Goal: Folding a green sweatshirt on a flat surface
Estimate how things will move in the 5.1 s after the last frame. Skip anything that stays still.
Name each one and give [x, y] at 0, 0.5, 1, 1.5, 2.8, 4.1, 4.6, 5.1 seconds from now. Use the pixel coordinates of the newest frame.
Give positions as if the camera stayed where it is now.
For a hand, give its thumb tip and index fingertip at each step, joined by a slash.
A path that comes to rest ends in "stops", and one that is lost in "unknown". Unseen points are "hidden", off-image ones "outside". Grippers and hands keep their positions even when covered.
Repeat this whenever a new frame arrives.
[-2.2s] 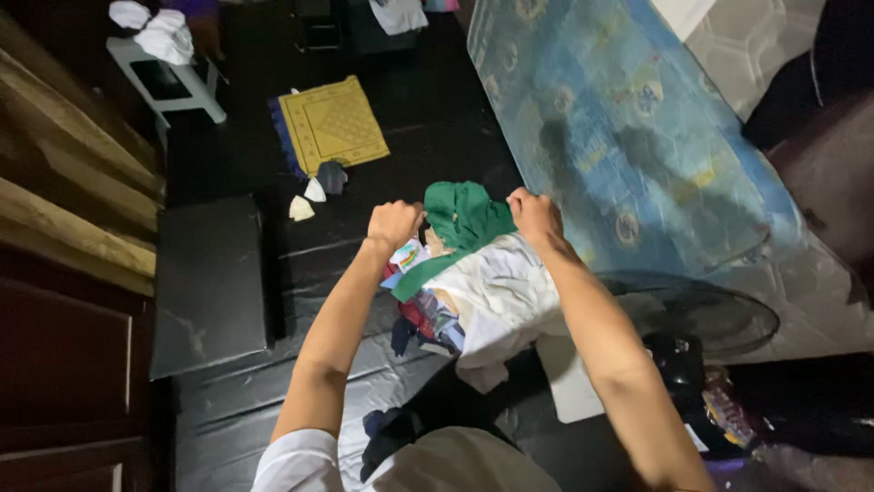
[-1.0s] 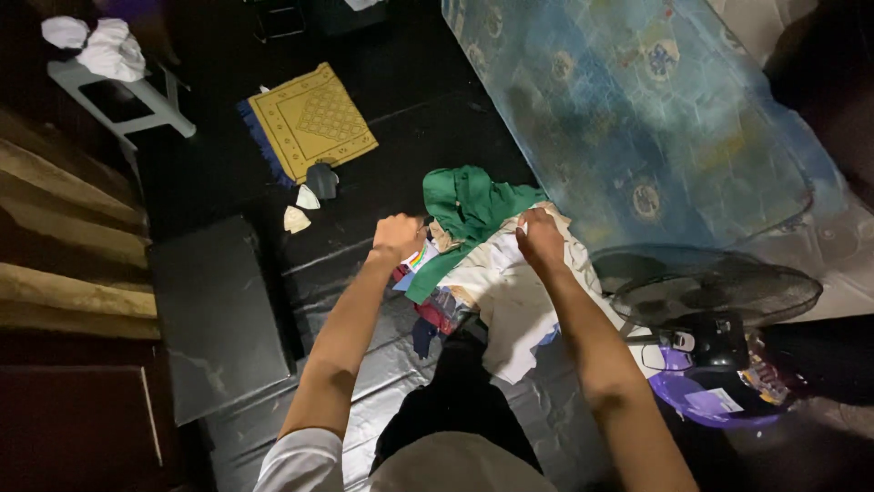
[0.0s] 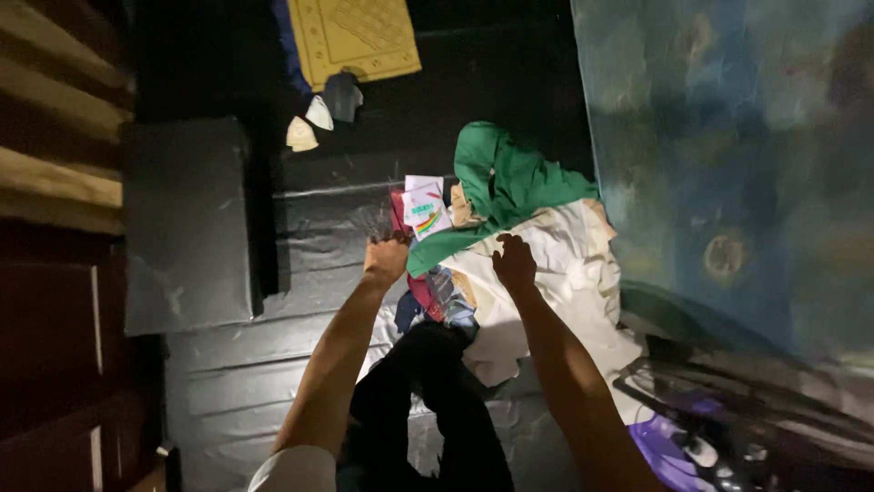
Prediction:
green sweatshirt: [508, 183] [508, 183] [508, 183] [508, 183] [491, 215] [295, 298] [253, 238] [227, 203]
left hand: [401, 253]/[400, 255] [426, 271]/[428, 266] [422, 268]/[425, 263] [402, 259]/[404, 248] [448, 239]/[455, 231] outside outside outside
right hand: [494, 252]/[499, 238] [488, 265]/[498, 251] [481, 273]/[479, 257] [484, 270]/[484, 260] [466, 246]/[475, 228] [358, 227]/[363, 202] [323, 127]/[333, 123] [234, 105]/[246, 96]

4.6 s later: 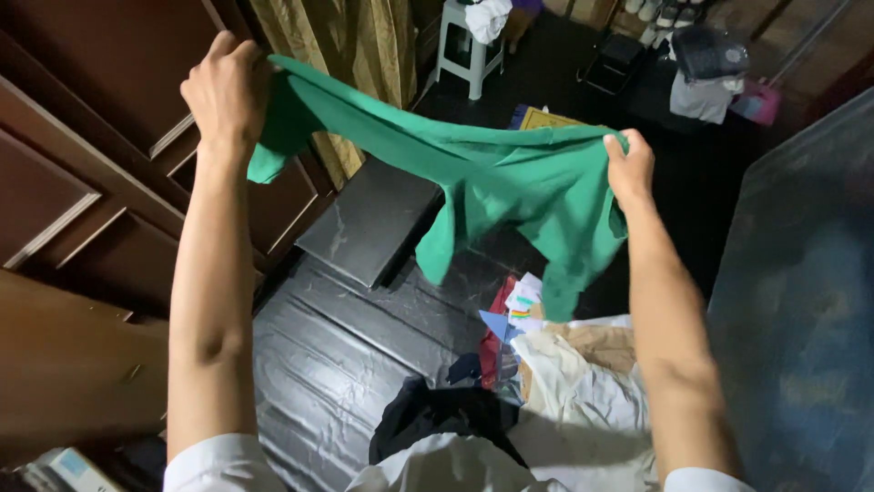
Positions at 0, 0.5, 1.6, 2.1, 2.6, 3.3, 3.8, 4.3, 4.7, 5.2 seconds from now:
green sweatshirt: [498, 180] [493, 138] outside outside [353, 37] [360, 70] [349, 69] [330, 43] [340, 57] [357, 94]
left hand: [267, 68]/[259, 60] [267, 64]/[264, 60] outside outside [230, 100]/[221, 85] [222, 123]/[212, 124] [211, 125]/[203, 128] [175, 107]/[160, 99] [201, 134]/[186, 124] [242, 170]/[248, 187]
right hand: [607, 136]/[615, 140] [547, 91]/[558, 91] outside outside outside [387, 6]/[383, 7] outside outside outside outside

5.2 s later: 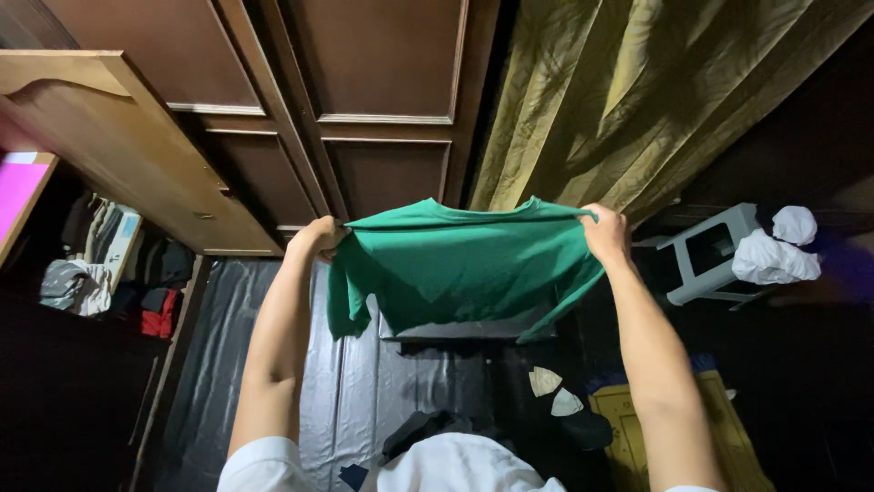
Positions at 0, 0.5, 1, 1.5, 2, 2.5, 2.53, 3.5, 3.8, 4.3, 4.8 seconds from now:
green sweatshirt: [464, 262] [465, 282] [457, 276] [464, 258] [442, 247] [447, 262] [449, 262] [451, 271] stops
black padded bench: [464, 329] [464, 329] [464, 329] [464, 329] [464, 329] [464, 329] [464, 329] [442, 277] [440, 275] [419, 287] [384, 302]
left hand: [350, 228]/[345, 239] [358, 269]/[344, 281] [373, 221]/[367, 212] [382, 220]/[383, 215] [405, 272]/[410, 252] [411, 280]/[413, 267] [410, 277]/[413, 265] [384, 265]/[362, 261] [382, 269]/[356, 271] [352, 285]/[337, 297] [304, 305]/[282, 314]
right hand: [582, 212]/[582, 207] [567, 247]/[570, 243] [555, 240]/[558, 235] [544, 231]/[546, 228] [451, 286]/[459, 261] [472, 289]/[472, 283] [479, 285]/[479, 281] [533, 286]/[559, 281] [527, 293]/[550, 293] [505, 297]/[520, 297] [467, 299]/[479, 302]

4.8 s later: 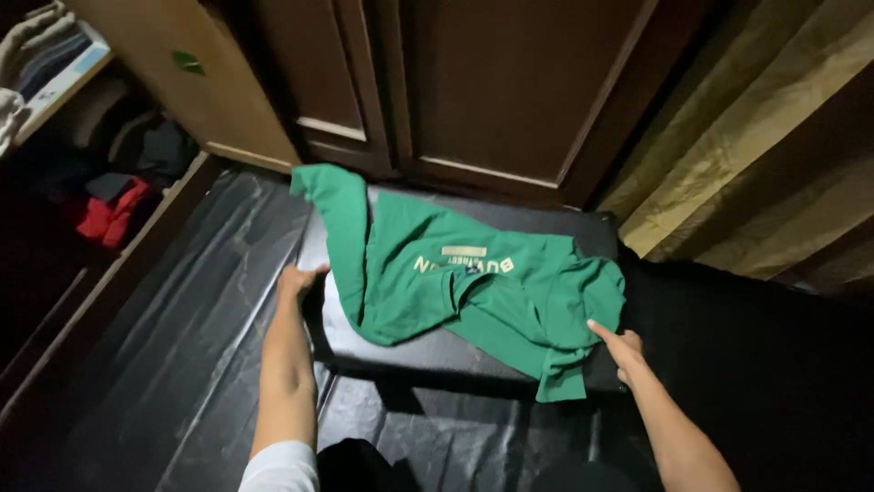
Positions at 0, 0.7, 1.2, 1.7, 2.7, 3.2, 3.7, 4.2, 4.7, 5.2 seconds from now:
green sweatshirt: [462, 277] [469, 281] [460, 271] [485, 251] [531, 65] [503, 155] [472, 177] [426, 197] [453, 268] [454, 266]
black padded bench: [457, 290] [450, 267] stops
left hand: [330, 268]/[297, 275] [437, 322]/[433, 282] [439, 308]/[431, 268] [396, 197]/[392, 174] outside [278, 28]/[296, 16] [240, 33]/[244, 40] unknown
right hand: [590, 324]/[604, 333] [555, 295]/[567, 256] [511, 317]/[523, 298] [626, 196]/[607, 182] [822, 69]/[813, 45] [795, 86]/[783, 71] [711, 120]/[705, 110] [599, 207]/[580, 213] [571, 289]/[580, 287] [582, 254]/[578, 260]

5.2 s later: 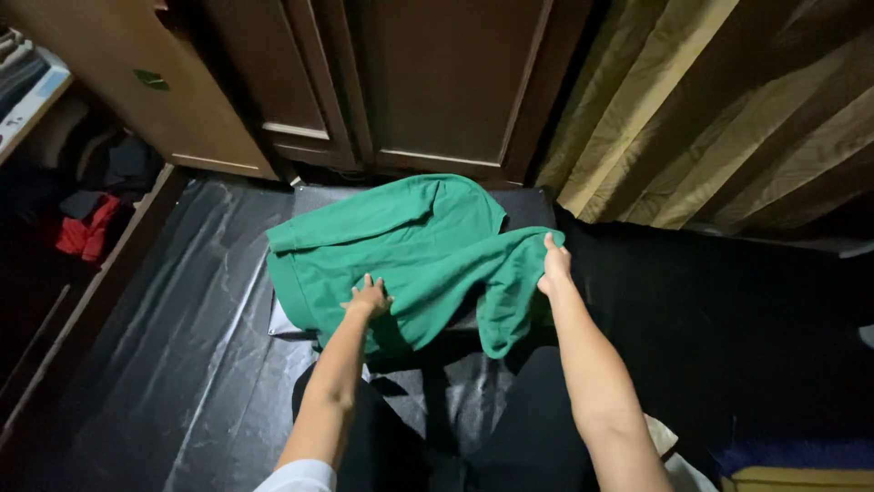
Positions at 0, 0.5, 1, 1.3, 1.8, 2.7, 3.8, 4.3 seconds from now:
green sweatshirt: [417, 260] [413, 257] [413, 269] [409, 263] [406, 262] [399, 267] [404, 255] [406, 255]
left hand: [393, 302]/[384, 277] [458, 314]/[449, 274] [393, 270]/[384, 268] [367, 254]/[346, 250] [369, 230]/[348, 203] [321, 317]/[296, 308] [297, 275]/[296, 275] [313, 264]/[299, 241]
right hand: [538, 235]/[534, 241] [544, 212]/[537, 213] [539, 263]/[537, 247] [469, 271]/[462, 246] [444, 265]/[466, 231] [498, 308]/[521, 294] [508, 273]/[511, 266] [492, 322]/[501, 292]

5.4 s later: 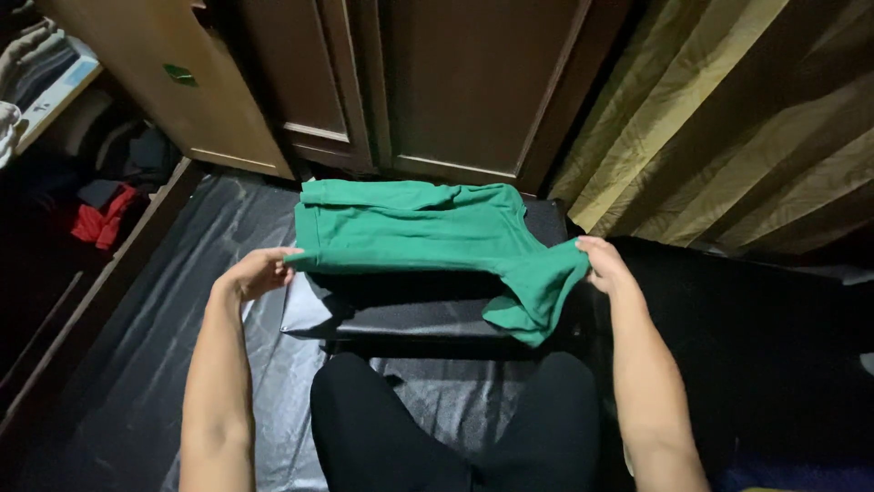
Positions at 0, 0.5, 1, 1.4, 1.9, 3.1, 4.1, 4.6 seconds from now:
green sweatshirt: [423, 235] [419, 241] [418, 245] [422, 246] [469, 221] [468, 245] [469, 242] [454, 236]
left hand: [296, 252]/[299, 260] [352, 281]/[326, 262] [419, 314]/[421, 291] [412, 317]/[416, 290] [400, 243]/[394, 235] [415, 284]/[415, 272] [432, 274]/[433, 275] [351, 248]/[356, 244]
right hand: [576, 243]/[574, 237] [499, 290]/[521, 255] [503, 321]/[509, 296] [568, 300]/[556, 297] [701, 172]/[718, 134] [541, 314]/[556, 277] [525, 300]/[530, 265] [539, 301]/[539, 277]

